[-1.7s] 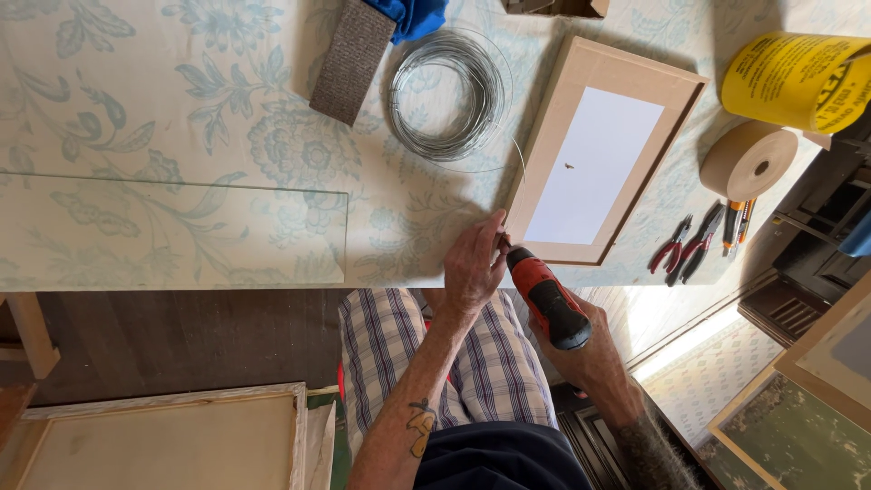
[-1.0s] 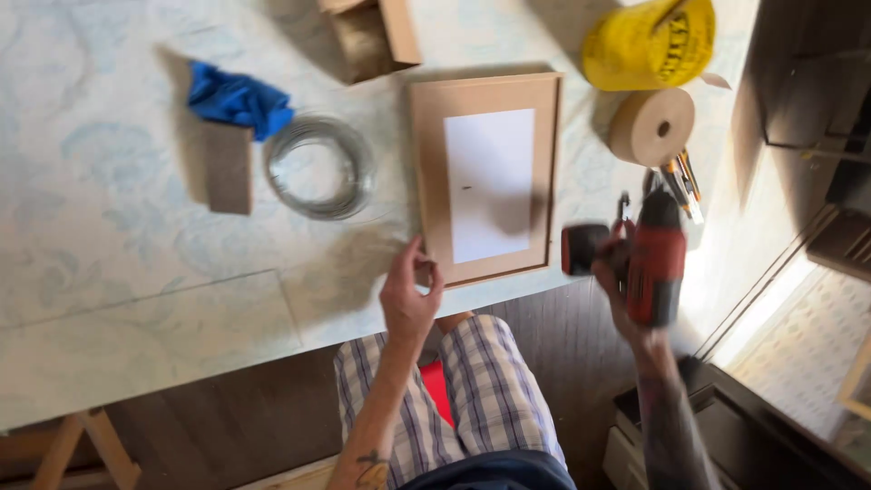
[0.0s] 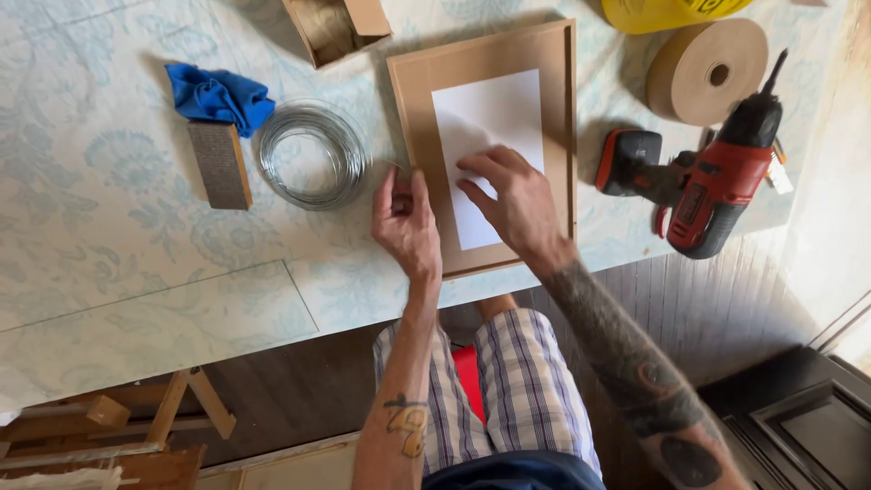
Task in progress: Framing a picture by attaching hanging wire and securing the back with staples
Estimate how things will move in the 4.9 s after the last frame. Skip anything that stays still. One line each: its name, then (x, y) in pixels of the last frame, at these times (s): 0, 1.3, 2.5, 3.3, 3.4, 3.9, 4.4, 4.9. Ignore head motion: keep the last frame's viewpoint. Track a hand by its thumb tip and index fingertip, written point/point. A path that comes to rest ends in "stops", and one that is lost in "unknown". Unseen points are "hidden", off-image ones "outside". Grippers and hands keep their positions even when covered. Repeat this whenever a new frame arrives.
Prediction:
small screw: hidden (565, 205) (559, 215) (566, 233) (565, 234) (571, 237) (570, 228) hidden
length of thin hanging wire: hidden (529, 229) (547, 222) (555, 238) (555, 240) (557, 238) (529, 211) (525, 209)
left hand: (419, 179)/(396, 169) (556, 216)/(559, 208) (561, 226)/(564, 220) (566, 243)/(572, 233) (569, 243)/(574, 234) (571, 243)/(581, 236) (577, 234)/(580, 227) (567, 230)/(571, 224)
right hand: (464, 185)/(458, 168) (574, 211)/(583, 200) (573, 214)/(575, 208) (581, 234)/(580, 232) (583, 236)/(579, 236) (583, 243)/(586, 240) (584, 232)/(588, 231) (582, 227)/(584, 229)

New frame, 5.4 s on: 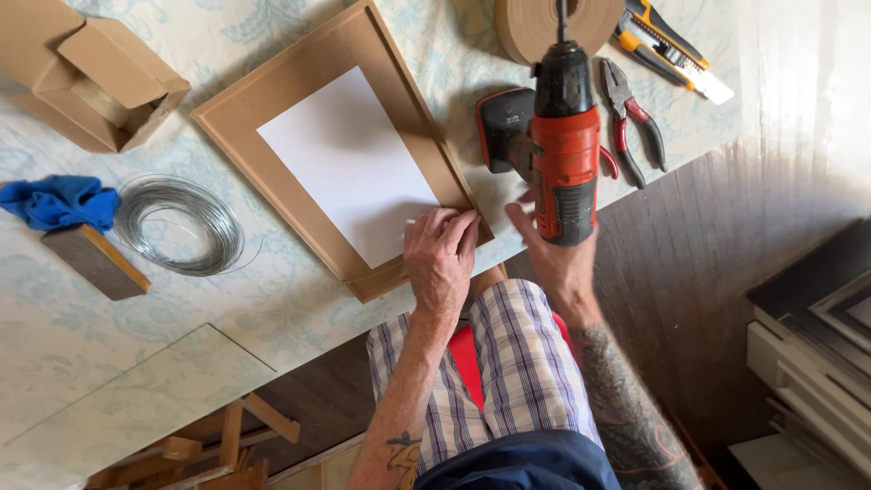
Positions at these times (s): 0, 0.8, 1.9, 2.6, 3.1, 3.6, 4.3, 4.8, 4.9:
red and black cordless drill: (555, 143) (549, 291) (534, 280) (517, 275) (534, 269) (544, 258) stops
length of thin hanging wire: (411, 223) hidden hidden hidden hidden hidden (403, 268) stops
right hand: (506, 207)/(526, 189) (543, 324)/(540, 297) (520, 313)/(526, 276) (510, 314)/(517, 277) (535, 308)/(542, 288) (551, 297)/(552, 277) (552, 297)/(551, 269) (553, 293)/(552, 265) (554, 291)/(553, 262)

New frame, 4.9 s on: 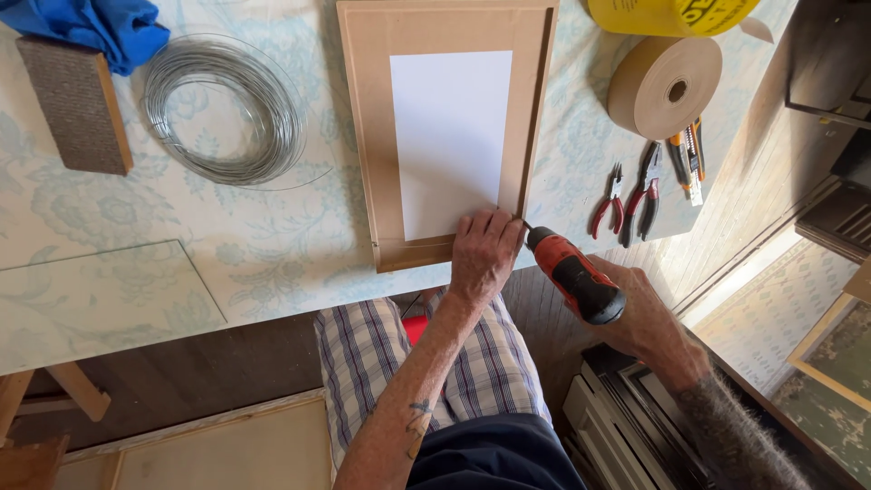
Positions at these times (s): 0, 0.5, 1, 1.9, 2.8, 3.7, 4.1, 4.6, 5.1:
red and black cordless drill: (573, 274) (576, 324) (436, 312) (428, 306) (425, 299) (432, 292) (468, 325) (606, 315) (596, 283)
length of thin hanging wire: (416, 242) (437, 238) stops
left hand: (524, 223)/(516, 225) (449, 258)/(422, 253) (391, 246)/(363, 245) (388, 238)/(375, 240) (381, 237)/(373, 237) (382, 233)/(376, 236) (385, 242)/(372, 240) (389, 248)/(380, 234) (391, 240)/(376, 231)
right hand: (576, 303)/(576, 278) (564, 359)/(560, 336) (429, 351)/(432, 310) (420, 335)/(427, 306) (428, 330)/(430, 310) (446, 327)/(434, 301) (481, 357)/(465, 315) (588, 339)/(600, 334) (584, 316)/(594, 297)

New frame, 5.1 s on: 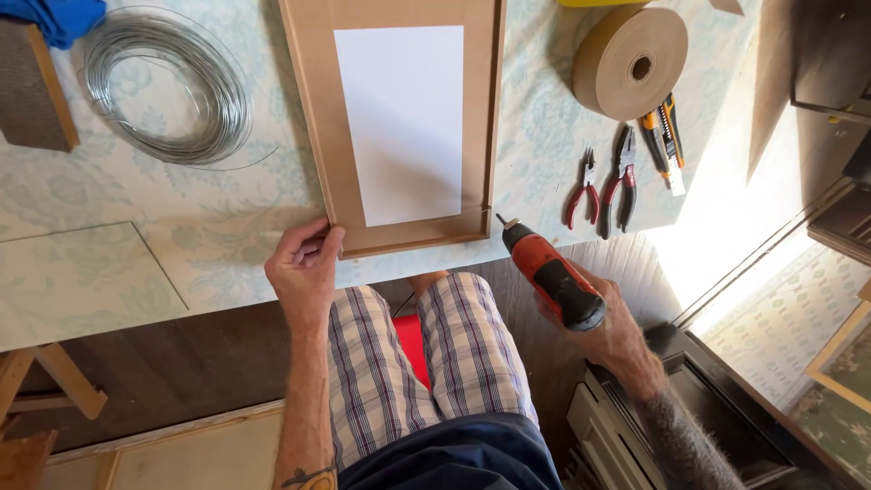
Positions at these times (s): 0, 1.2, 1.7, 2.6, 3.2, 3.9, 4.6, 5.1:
red and black cordless drill: (551, 275) (536, 266) (534, 264) (528, 260) (524, 254) (656, 315) outside hidden
left hand: (341, 229)/(325, 220) (453, 234)/(462, 212) (460, 236)/(471, 211) (461, 239)/(478, 216) (460, 237)/(475, 214) (448, 241)/(470, 206) (369, 310)/(342, 278) (324, 296)/(304, 265)
right hand: (539, 309)/(550, 289) (530, 303)/(534, 278) (525, 299)/(529, 268) (524, 294)/(526, 263) (525, 285)/(533, 265) (592, 323)/(617, 273) outside unknown

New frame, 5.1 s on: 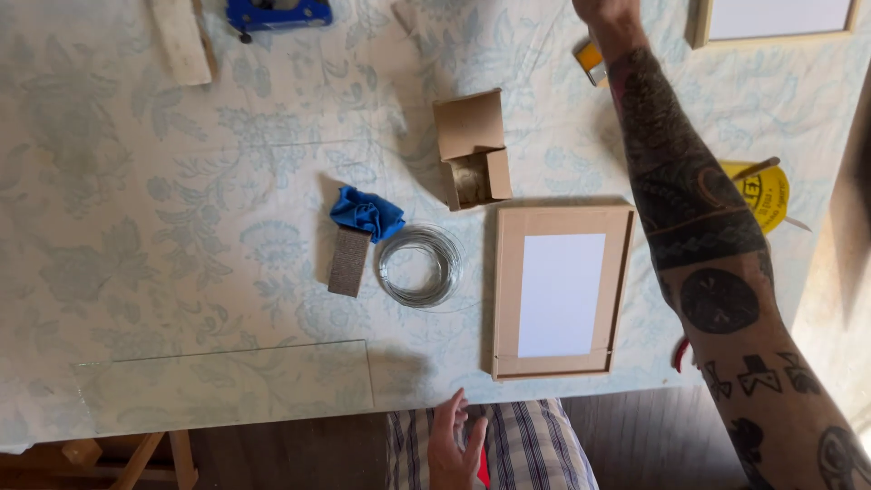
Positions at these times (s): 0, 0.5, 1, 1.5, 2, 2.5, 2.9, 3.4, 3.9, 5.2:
wooden frame with black ink drawing: (561, 291) (561, 291) (562, 337) (645, 262) (499, 394) (61, 228) outside outside stops
wooden frame with red and black drawing: (776, 19) (776, 19) (776, 19) (776, 19) (776, 19) (776, 19) (776, 19) (776, 19) (776, 19) outside
left hand: (482, 418)/(462, 390) (487, 374)/(470, 344) (516, 395)/(486, 374) (549, 298)/(526, 240) (445, 377)/(372, 319) (3, 217)/outside outside outside (549, 194)/(553, 160) (758, 159)/(724, 99)

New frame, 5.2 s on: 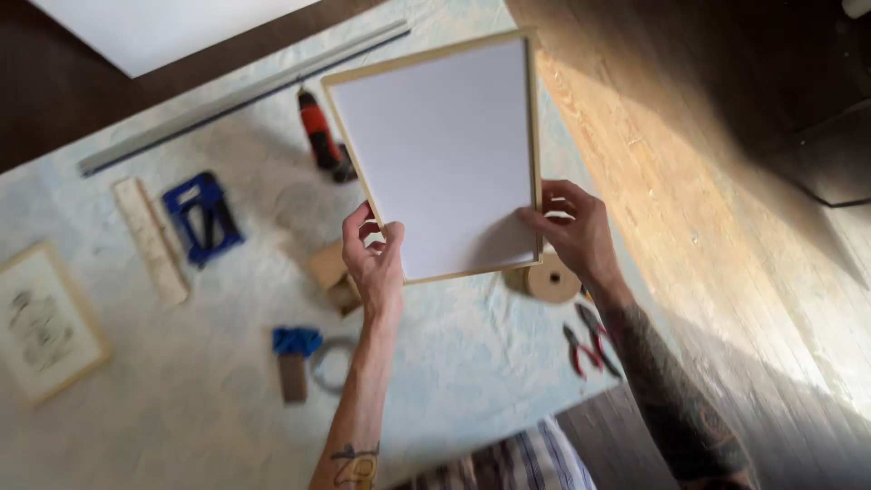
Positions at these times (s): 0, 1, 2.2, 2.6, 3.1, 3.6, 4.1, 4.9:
wooden frame with red and black drawing: (438, 161) outside outside outside outside outside (304, 482) (421, 457)
flat paintbrush with orange bristles: (410, 204) (410, 204) (410, 204) (410, 204) (410, 204) (410, 204) (411, 220) outside
left hand: (399, 221)/(374, 203) outside outside outside outside outside outside outside
right hand: (519, 211)/(534, 188) outside outside outside outside (427, 359)/(424, 348) (434, 239)/(432, 235) outside

